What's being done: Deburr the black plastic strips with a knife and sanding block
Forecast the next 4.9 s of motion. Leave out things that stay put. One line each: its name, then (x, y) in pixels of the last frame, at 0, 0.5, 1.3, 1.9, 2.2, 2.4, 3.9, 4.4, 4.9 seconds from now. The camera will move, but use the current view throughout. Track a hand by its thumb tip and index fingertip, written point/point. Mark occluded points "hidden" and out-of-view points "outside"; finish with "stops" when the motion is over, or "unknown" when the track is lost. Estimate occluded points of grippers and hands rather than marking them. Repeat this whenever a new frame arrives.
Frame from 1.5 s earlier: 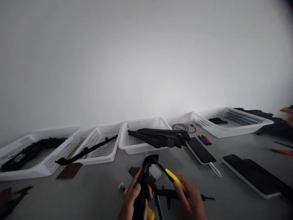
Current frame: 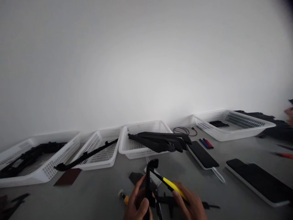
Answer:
black plastic strip: (147, 197) (145, 198) (103, 175) (121, 178) (121, 175) (131, 161) (138, 165) stops
yellow utility knife: (171, 185) (170, 190) (178, 181) (167, 191) (160, 184) (159, 181) (163, 183) (164, 180) (162, 180)
left hand: (145, 198)/(146, 176) (142, 197)/(148, 179) (100, 180)/(97, 175) (114, 191)/(117, 176) (118, 178)/(126, 173) (131, 165)/(136, 163) (137, 168)/(142, 172) stops
right hand: (172, 193)/(167, 185) (173, 196)/(167, 189) (178, 188)/(174, 185) (168, 198)/(163, 195) (161, 187)/(160, 194) (159, 180)/(162, 184) (160, 184)/(166, 189) (161, 181)/(167, 186) (159, 179)/(165, 186)

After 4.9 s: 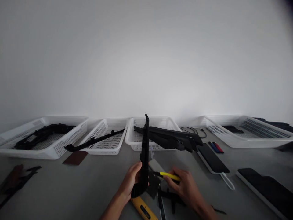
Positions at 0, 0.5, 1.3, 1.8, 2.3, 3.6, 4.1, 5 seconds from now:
black plastic strip: (145, 158) (145, 161) (148, 165) (150, 167) (148, 173) (146, 175) (146, 177) (147, 183)
yellow utility knife: (167, 175) (168, 174) (168, 174) (170, 171) (171, 169) (170, 172) (170, 173) (171, 170)
left hand: (143, 161)/(148, 165) (141, 159)/(144, 168) (145, 164)/(145, 168) (148, 169)/(149, 164) (148, 165)/(149, 164) (146, 163)/(148, 169) stops
right hand: (164, 173)/(170, 181) (165, 172)/(170, 180) (163, 173)/(168, 179) (166, 170)/(171, 178) (167, 169)/(171, 177) (166, 172)/(172, 179) (166, 171)/(171, 179) (167, 169)/(171, 175)

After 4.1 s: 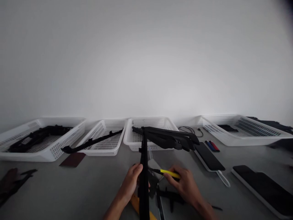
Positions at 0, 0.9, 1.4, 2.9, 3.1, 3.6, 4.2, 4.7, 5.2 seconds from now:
black plastic strip: (144, 177) (145, 183) (147, 187) (142, 194) (142, 193) (143, 195) (142, 195) (143, 193) (136, 186)
yellow utility knife: (168, 172) (169, 169) (169, 168) (170, 168) (171, 167) (170, 169) (173, 164) (173, 164) (164, 178)
left hand: (144, 163)/(146, 172) (144, 164)/(146, 170) (149, 169)/(148, 175) (146, 179)/(150, 164) (146, 174)/(149, 165) (148, 175)/(150, 168) (147, 174)/(149, 166) (147, 173)/(150, 161) (139, 159)/(140, 162)
right hand: (164, 171)/(169, 178) (165, 168)/(169, 174) (164, 169)/(168, 175) (166, 167)/(170, 174) (167, 167)/(170, 173) (167, 167)/(171, 173) (169, 165)/(172, 172) (169, 163)/(172, 170) (162, 177)/(164, 182)

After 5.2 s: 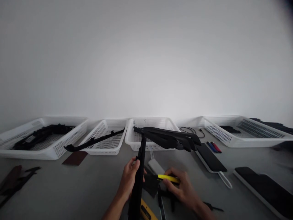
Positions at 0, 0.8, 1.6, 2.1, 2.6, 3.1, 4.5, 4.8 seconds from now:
black plastic strip: (138, 185) (148, 178) (143, 169) (145, 170) (144, 168) (142, 167) stops
yellow utility knife: (166, 178) (174, 163) (170, 163) (169, 165) (170, 164) (169, 165) (165, 171) (165, 176)
left hand: (141, 158)/(141, 161) (149, 174)/(152, 160) (146, 168)/(144, 155) (147, 172)/(146, 155) (146, 170)/(144, 154) (143, 168)/(141, 153) (139, 163)/(138, 153) (136, 161)/(139, 152)
right hand: (163, 177)/(165, 182) (171, 162)/(171, 164) (169, 163)/(165, 158) (168, 168)/(162, 161) (168, 168)/(163, 163) (168, 171)/(163, 166) (165, 174)/(160, 170) (165, 177)/(160, 174)

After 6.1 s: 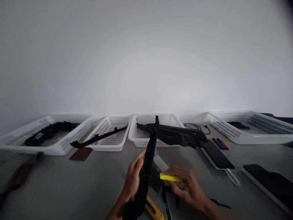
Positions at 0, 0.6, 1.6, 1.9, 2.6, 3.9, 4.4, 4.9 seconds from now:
black plastic strip: (147, 166) (147, 166) (138, 164) (135, 164) (131, 161) (131, 159) (131, 154) (129, 160)
yellow utility knife: (168, 178) (167, 177) (166, 178) (166, 180) (163, 186) (159, 191) (161, 192) (164, 186)
left hand: (142, 157)/(146, 151) (141, 156)/(145, 150) (133, 152)/(136, 147) (128, 151)/(132, 146) (125, 151)/(128, 145) (126, 151)/(124, 146) (128, 153)/(123, 145) (122, 150)/(124, 145)
right hand: (168, 180)/(164, 179) (167, 178)/(163, 178) (166, 182)/(162, 181) (166, 183)/(162, 183) (164, 190)/(159, 189) (160, 194)/(153, 193) (161, 194)/(156, 193) (164, 191)/(159, 189)

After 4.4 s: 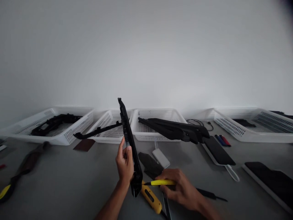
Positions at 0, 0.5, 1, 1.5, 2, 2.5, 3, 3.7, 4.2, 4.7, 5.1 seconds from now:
black plastic strip: (131, 147) (130, 152) (133, 153) (137, 155) (137, 155) (133, 154) (141, 157) (146, 159) (147, 161) (145, 163) (145, 162)
yellow utility knife: (160, 183) (163, 178) (165, 175) (166, 171) (163, 175) (161, 174) (166, 168) (167, 169) (168, 166) (169, 165) (172, 159)
left hand: (129, 145)/(124, 137) (123, 143)/(126, 138) (127, 143)/(130, 138) (132, 143)/(135, 139) (131, 144)/(134, 139) (125, 145)/(126, 139) (135, 146)/(140, 141) (140, 147)/(145, 142) (142, 148)/(147, 144) (140, 151)/(143, 145) (141, 150)/(143, 145)
right hand: (160, 185)/(155, 184) (163, 182)/(158, 180) (165, 179)/(161, 179) (165, 175)/(161, 176) (161, 176)/(158, 177) (160, 174)/(156, 174) (165, 169)/(161, 168) (166, 170)/(161, 168) (168, 165)/(163, 164) (168, 167)/(164, 166) (170, 161)/(166, 159)

